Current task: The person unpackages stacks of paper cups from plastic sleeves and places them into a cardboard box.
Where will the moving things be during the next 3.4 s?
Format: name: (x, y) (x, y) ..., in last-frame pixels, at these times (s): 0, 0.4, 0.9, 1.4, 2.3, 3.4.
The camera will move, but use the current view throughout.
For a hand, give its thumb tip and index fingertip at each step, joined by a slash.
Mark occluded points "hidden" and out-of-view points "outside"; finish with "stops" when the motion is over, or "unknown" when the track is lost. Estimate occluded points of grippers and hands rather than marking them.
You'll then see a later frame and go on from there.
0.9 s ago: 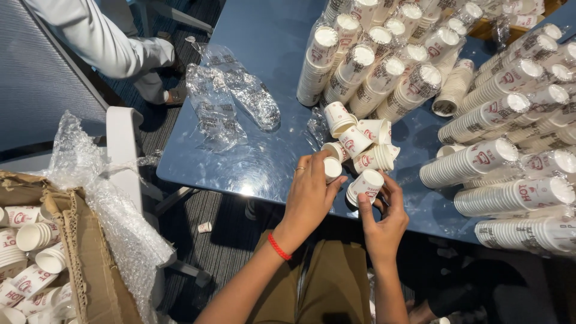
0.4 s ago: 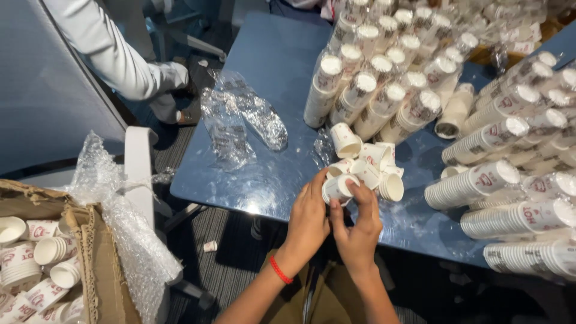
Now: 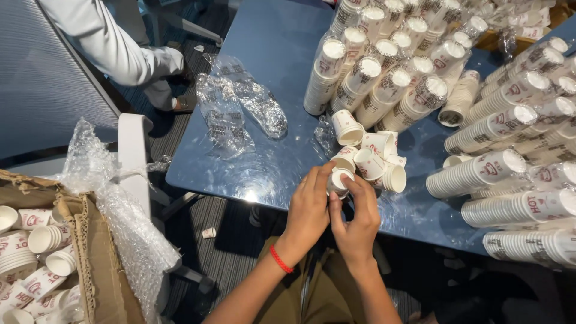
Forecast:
white paper cup with red print: (369, 163) (383, 156) (361, 171) (353, 174) hidden hidden
short stack of red-printed paper cups: (392, 177) (392, 177) (392, 177) (392, 177) (392, 177) (408, 241)
small nested white paper cups: (373, 144) (373, 144) (373, 144) (373, 144) (347, 172) hidden
left hand: (334, 194)/(333, 161) (350, 199)/(337, 167) (336, 195)/(333, 165) (347, 198)/(335, 166) (337, 196)/(326, 156) (382, 160)/(362, 153)
right hand: (335, 192)/(348, 177) (366, 177)/(372, 150) (334, 190)/(345, 167) (352, 183)/(339, 157) (336, 190)/(351, 173) (417, 243)/(409, 230)

